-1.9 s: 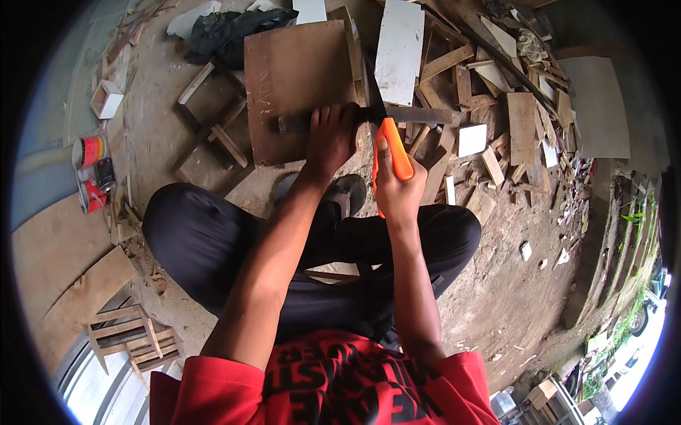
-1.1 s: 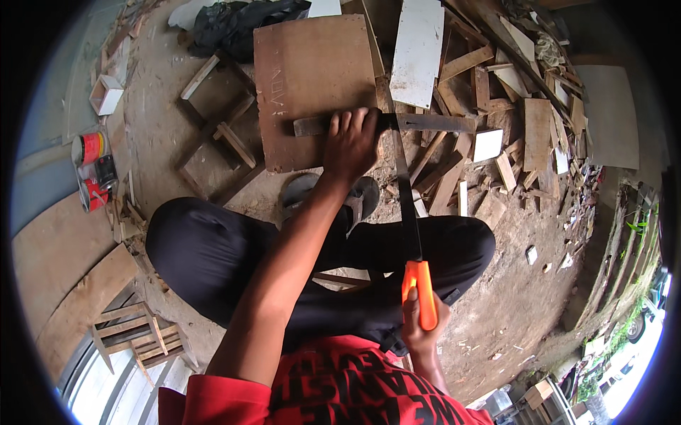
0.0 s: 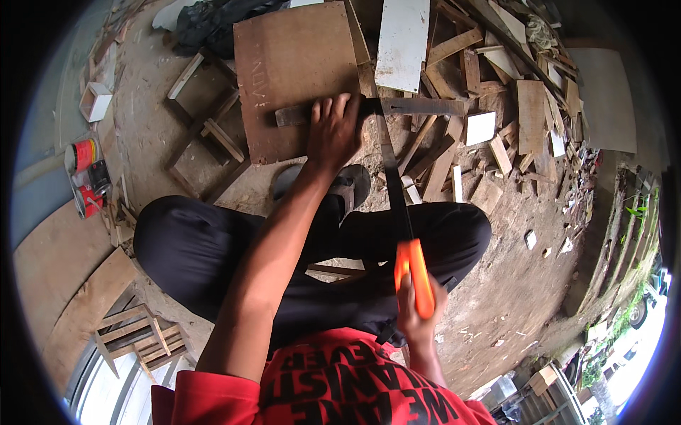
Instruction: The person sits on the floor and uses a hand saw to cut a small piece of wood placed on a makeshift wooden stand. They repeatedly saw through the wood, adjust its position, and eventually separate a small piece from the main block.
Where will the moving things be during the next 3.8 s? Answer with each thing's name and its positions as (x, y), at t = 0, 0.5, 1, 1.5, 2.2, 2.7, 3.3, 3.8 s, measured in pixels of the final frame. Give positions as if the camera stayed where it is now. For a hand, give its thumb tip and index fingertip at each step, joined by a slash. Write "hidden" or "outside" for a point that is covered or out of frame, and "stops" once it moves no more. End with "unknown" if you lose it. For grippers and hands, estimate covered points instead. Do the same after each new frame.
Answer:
hand saw with orange handle: (401, 212) (399, 221) (398, 225) (404, 162) (441, 163) (474, 202) (547, 193) (536, 179)
dark brown wooden stick: (370, 106) (372, 111) (371, 112) (386, 131) (383, 113) (402, 118) (489, 111) (518, 107)
left hand: (363, 118)/(357, 96) (364, 120)/(361, 100) (365, 122)/(360, 101) (368, 133)/(376, 118) (375, 122)/(371, 99) (392, 127)/(384, 103) (468, 136)/(478, 103) (500, 166)/(478, 120)
right hand: (406, 273)/(402, 270) (401, 285)/(399, 283) (399, 287)/(395, 290) (410, 211)/(398, 230) (412, 232)/(412, 227) (438, 242)/(431, 239) (517, 181)/(503, 195) (498, 189)/(494, 170)

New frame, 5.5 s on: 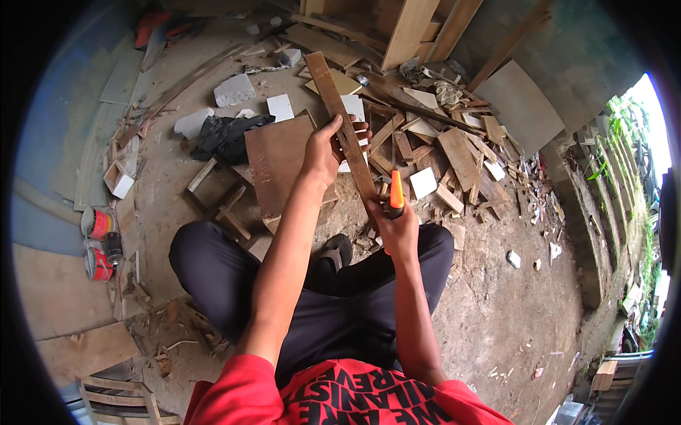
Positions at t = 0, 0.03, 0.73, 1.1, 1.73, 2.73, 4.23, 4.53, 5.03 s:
hand saw with orange handle: (395, 170) (395, 170) (418, 164) (424, 184) (394, 169) (362, 208) (361, 203) (368, 201) (358, 204)
dark brown wooden stick: (347, 140) (343, 139) (329, 152) (332, 151) (322, 174) (335, 177) stops
left hand: (336, 114)/(353, 121) (330, 111)/(348, 118) (277, 115)/(301, 138) (259, 121)/(297, 118) (272, 168)/(253, 170) (332, 185)/(327, 171) (336, 192)/(328, 176) (337, 195)/(329, 180) (336, 189)/(329, 176)
right hand: (371, 205)/(384, 203) (373, 204)/(384, 203) (403, 190)/(404, 192) (412, 192)/(412, 193) (383, 183)/(390, 185) (370, 231)/(366, 243) (369, 232)/(375, 242) (383, 226)/(384, 233) (360, 232)/(360, 237)

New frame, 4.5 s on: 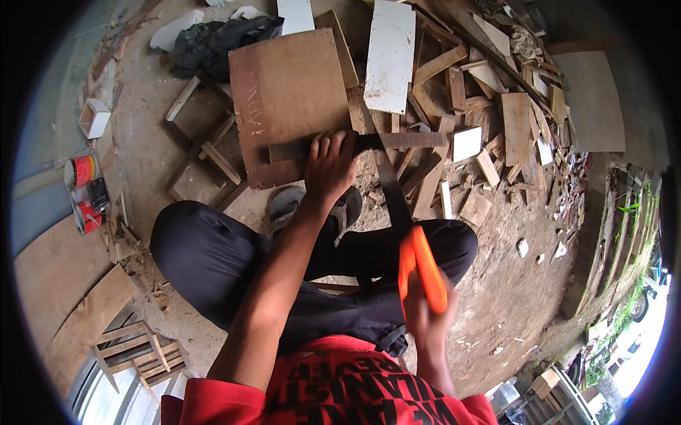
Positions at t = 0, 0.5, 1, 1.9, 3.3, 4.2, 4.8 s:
hand saw with orange handle: (399, 210) (383, 194) (417, 208) (398, 243) (399, 226) (400, 260) (382, 142)
right hand: (408, 263)/(406, 265) (377, 238)/(375, 242) (407, 278)/(409, 285) (390, 313)/(400, 306) (404, 286)/(404, 283) (404, 328)/(401, 327) (374, 187)/(374, 192)

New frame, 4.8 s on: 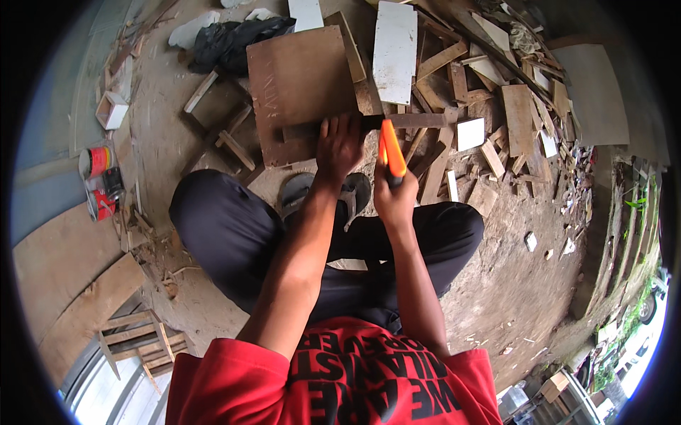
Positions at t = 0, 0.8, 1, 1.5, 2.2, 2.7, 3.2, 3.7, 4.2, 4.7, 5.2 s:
hand saw with orange handle: (385, 124) (385, 117) (386, 157) (398, 173) (403, 232) (387, 117) (413, 239) (383, 125) (385, 135) (452, 191) (460, 182)
dark brown wooden stick: (365, 123) (365, 127) (366, 124) (364, 129) (366, 124) (366, 128) (364, 125) (365, 129) (372, 130) (376, 123) (426, 87)
left hand: (364, 129)/(356, 115) (367, 135)/(358, 119) (363, 132)/(355, 118) (367, 139)/(357, 119) (367, 135)/(357, 113) (367, 137)/(356, 121) (366, 136)/(356, 113) (369, 137)/(360, 121) (371, 135)/(366, 121) (373, 126)/(364, 109) (400, 78)/(413, 96)
right hand: (379, 165)/(380, 171) (378, 158)/(380, 165) (377, 202)/(377, 206) (409, 220)/(407, 228) (402, 298)/(401, 304) (383, 152)/(385, 165) (416, 307)/(415, 311) (374, 162)/(376, 172) (367, 173)/(369, 180) (411, 233)/(409, 232) (423, 215)/(421, 212)

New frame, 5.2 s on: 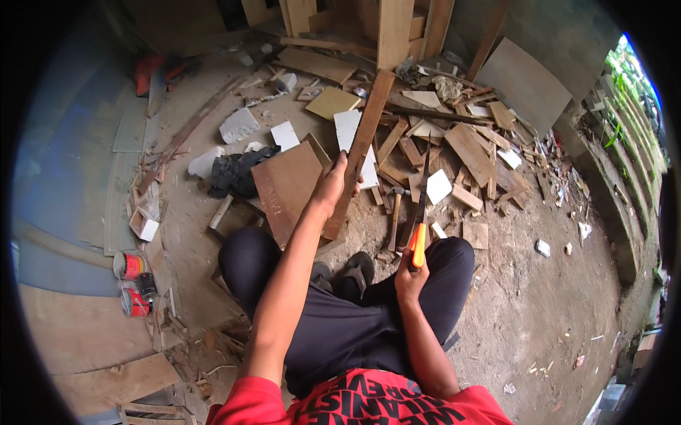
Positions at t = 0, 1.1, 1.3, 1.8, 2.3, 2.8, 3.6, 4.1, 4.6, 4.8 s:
hand saw with orange handle: (421, 210) (391, 179) (415, 171) (414, 182) (440, 185) (448, 178) (388, 215) (371, 216) (360, 230) (363, 234)
dark brown wooden stick: (359, 152) (302, 176) (309, 179) (322, 179) (346, 178) (348, 179) (337, 205) (337, 203) (342, 197) (342, 198)
left hand: (340, 153)/(355, 163) (236, 142)/(271, 141) (231, 159)/(264, 163) (255, 160)/(281, 153) (307, 167)/(308, 151) (297, 183)/(289, 156) (315, 206)/(308, 222) (332, 213)/(326, 199) (338, 207)/(331, 193) (337, 207)/(330, 193)
right hand: (405, 249)/(404, 249) (375, 227)/(386, 207) (397, 210)/(404, 208) (409, 205)/(412, 207) (441, 198)/(439, 200) (466, 193)/(450, 194) (371, 259)/(383, 258) (380, 254)/(379, 260) (373, 255)/(370, 266) (373, 259)/(373, 269)

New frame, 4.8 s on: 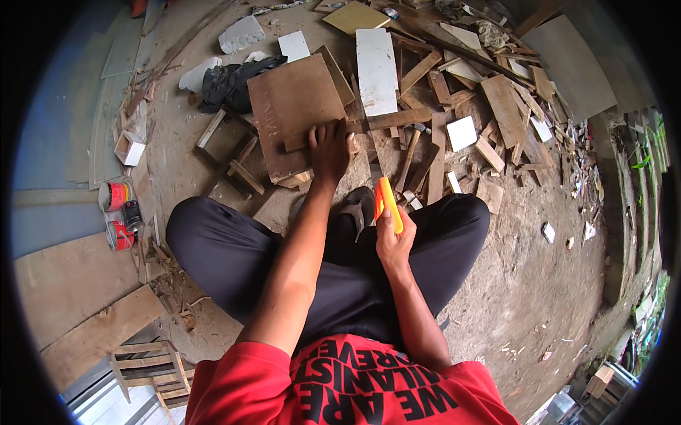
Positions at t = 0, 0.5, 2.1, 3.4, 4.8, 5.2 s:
hand saw with orange handle: (378, 175) (378, 185) (379, 182) (384, 188) (372, 142) (362, 113)
right hand: (385, 208)/(381, 218) (390, 222)/(388, 235) (393, 220)/(390, 235) (396, 217)/(396, 231) (386, 175)/(381, 182) (372, 147)/(374, 162)

